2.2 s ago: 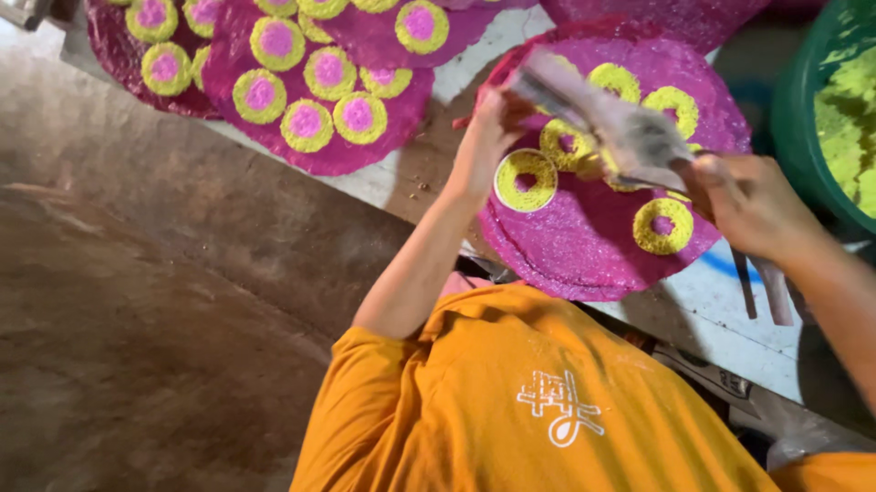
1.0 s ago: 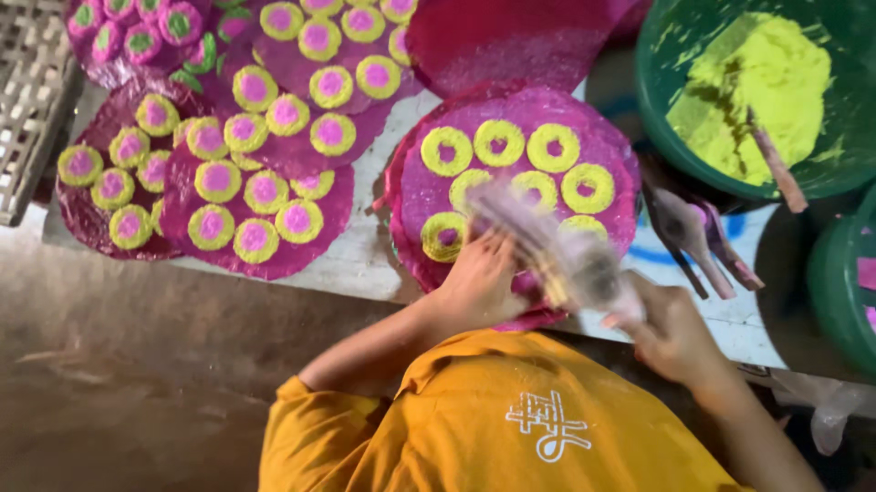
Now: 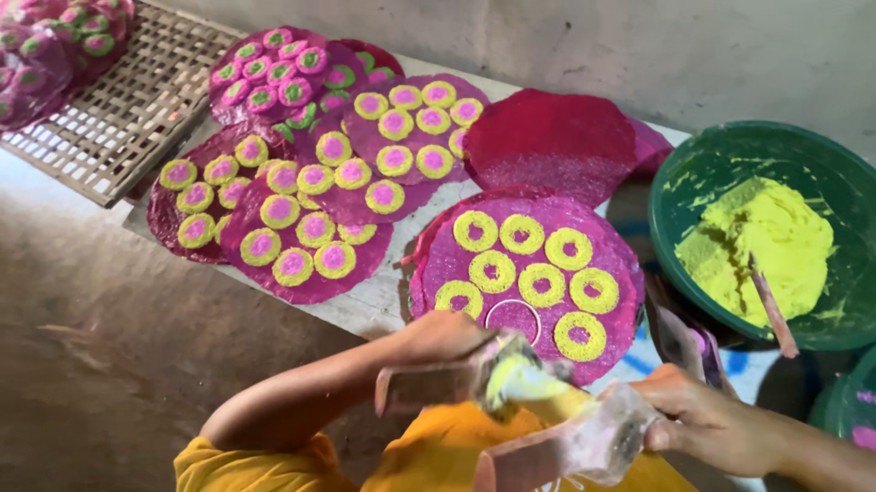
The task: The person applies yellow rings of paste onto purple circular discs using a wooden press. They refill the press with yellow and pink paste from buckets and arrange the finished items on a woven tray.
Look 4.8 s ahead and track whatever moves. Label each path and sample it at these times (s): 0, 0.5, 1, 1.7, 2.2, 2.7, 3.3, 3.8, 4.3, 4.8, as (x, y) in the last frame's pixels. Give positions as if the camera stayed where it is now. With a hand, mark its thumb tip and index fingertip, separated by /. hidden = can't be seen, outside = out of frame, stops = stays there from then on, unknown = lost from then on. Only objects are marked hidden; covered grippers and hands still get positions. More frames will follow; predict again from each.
wooden press with yellow paste: (541, 396) (545, 286) (478, 241) (461, 248) (462, 229) (458, 236) (584, 323) (531, 410) (506, 352) (462, 373)
wooden spatula with yellow paste: (769, 303) (769, 303) (753, 260) (546, 279) (517, 288) (578, 276) (739, 299) stops
left hand: (476, 374)/(487, 354) (532, 323)/(552, 322) (497, 251)/(488, 230) (477, 265)/(470, 239) (462, 224)/(441, 181) (464, 246)/(460, 227) (550, 374)/(579, 348) (534, 390)/(559, 330) (513, 385)/(516, 348) (483, 410)/(495, 380)
right hand: (648, 443)/(625, 425) (734, 232)/(760, 186) (783, 292)/(785, 282) (607, 324)/(585, 283) (546, 319)/(544, 297) (644, 318)/(618, 278) (703, 292)/(683, 227) (721, 322)/(698, 259) (654, 348)/(673, 290) (477, 391)/(466, 339)

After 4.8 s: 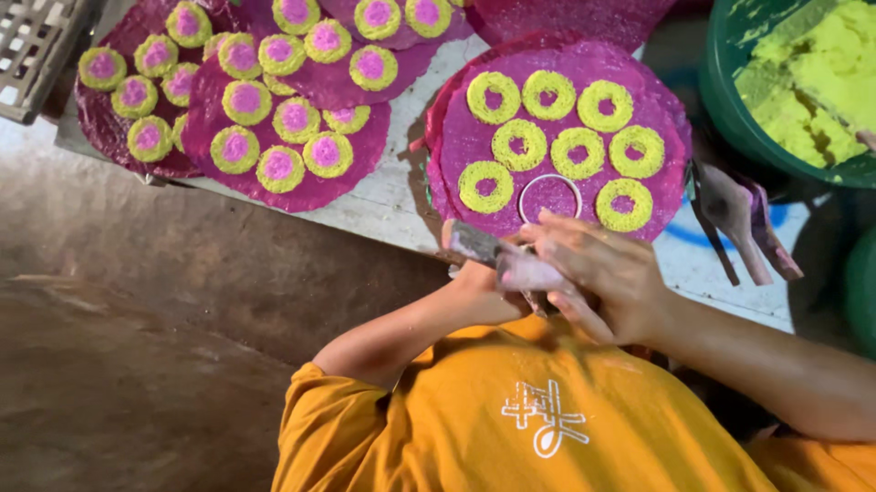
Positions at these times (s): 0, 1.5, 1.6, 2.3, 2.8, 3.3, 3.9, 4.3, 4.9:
wooden press with yellow paste: (527, 271) (564, 161) (566, 156) (578, 160) (600, 150) (679, 183) (721, 213) (706, 312) (692, 317)
white ring mold: (550, 202) (550, 202) (550, 202) (550, 202) (550, 202) (550, 202) (538, 200) (382, 193) (381, 201)
left hand: (548, 301)/(560, 269) (440, 98)/(465, 115) (438, 89)/(464, 107) (459, 96)/(481, 113) (510, 129)/(536, 139) (514, 208)/(500, 150) (546, 235)/(523, 154) (411, 220)/(348, 171) (403, 218)/(349, 185)
right hand: (555, 289)/(542, 236) (614, 175)/(654, 223) (612, 171)/(641, 208) (623, 174)/(649, 204) (647, 174)/(654, 202) (717, 234)/(654, 228) (752, 282)/(697, 236) (695, 345)/(735, 338) (706, 349)/(748, 330)

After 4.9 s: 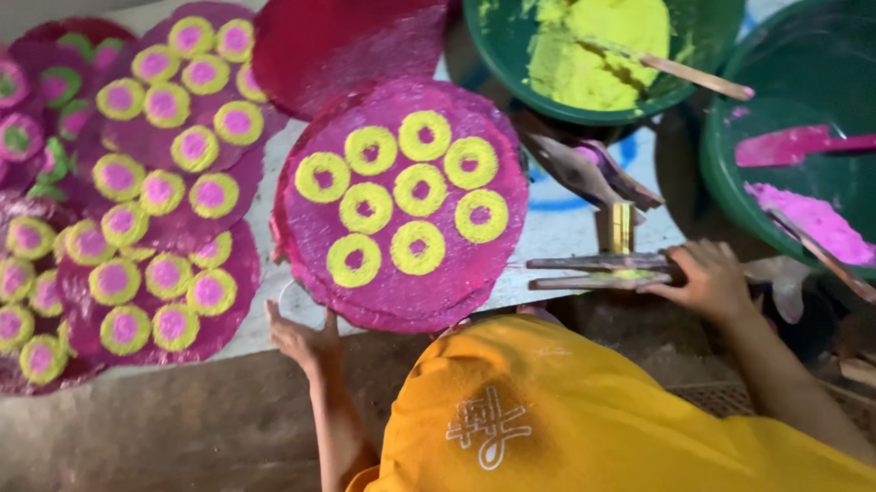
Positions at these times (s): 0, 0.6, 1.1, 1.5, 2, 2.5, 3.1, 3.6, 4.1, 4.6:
wooden press with yellow paste: (619, 267) (597, 246) stops
wooden press with pink paste: (589, 167) (611, 145) (644, 179) (391, 227) (343, 241) (313, 253) (296, 249) (312, 194) (312, 187) (329, 158)
left hand: (335, 304)/(268, 305) (307, 296)/(265, 296) (294, 292)/(243, 302) (269, 214)/(308, 149) (256, 217)/(300, 218) (202, 231)/(247, 226) (202, 235)/(239, 232) (209, 173)/(242, 173) (211, 171)/(241, 167) (322, 202)/(316, 185)
right hand: (645, 288)/(669, 254) (631, 199)/(641, 142) (704, 222)/(714, 193) (538, 169)/(548, 211) (441, 194)/(477, 207) (414, 190)/(455, 205) (371, 198)/(416, 211) (389, 143)/(435, 158) (378, 148)/(413, 154) (408, 132)/(432, 151)

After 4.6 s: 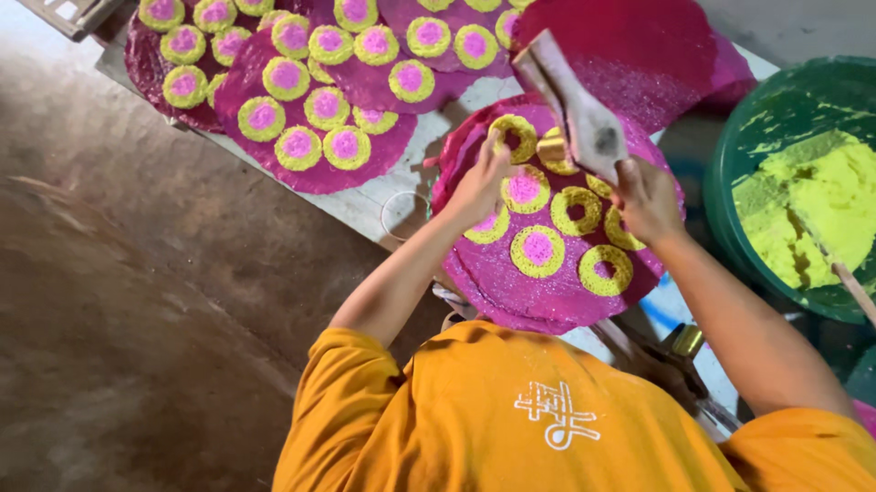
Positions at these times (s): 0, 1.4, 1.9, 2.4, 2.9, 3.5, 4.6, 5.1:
wooden press with pink paste: (589, 134) (629, 273) (614, 192) (675, 258) (810, 380) (815, 347) (550, 141) (497, 110)
wooden spatula with pink paste: outside outside outside outside outside outside (656, 215) (546, 186)
left hand: (501, 156)/(495, 140) (561, 276)/(608, 274) (613, 246)/(628, 229) (669, 306)/(677, 295) (787, 411)/(786, 410) (809, 377)/(799, 372) (538, 147)/(521, 96) (504, 130)/(492, 73)
right hand: (625, 163)/(616, 191) outside outside outside outside outside (625, 251)/(630, 205) (566, 222)/(568, 192)

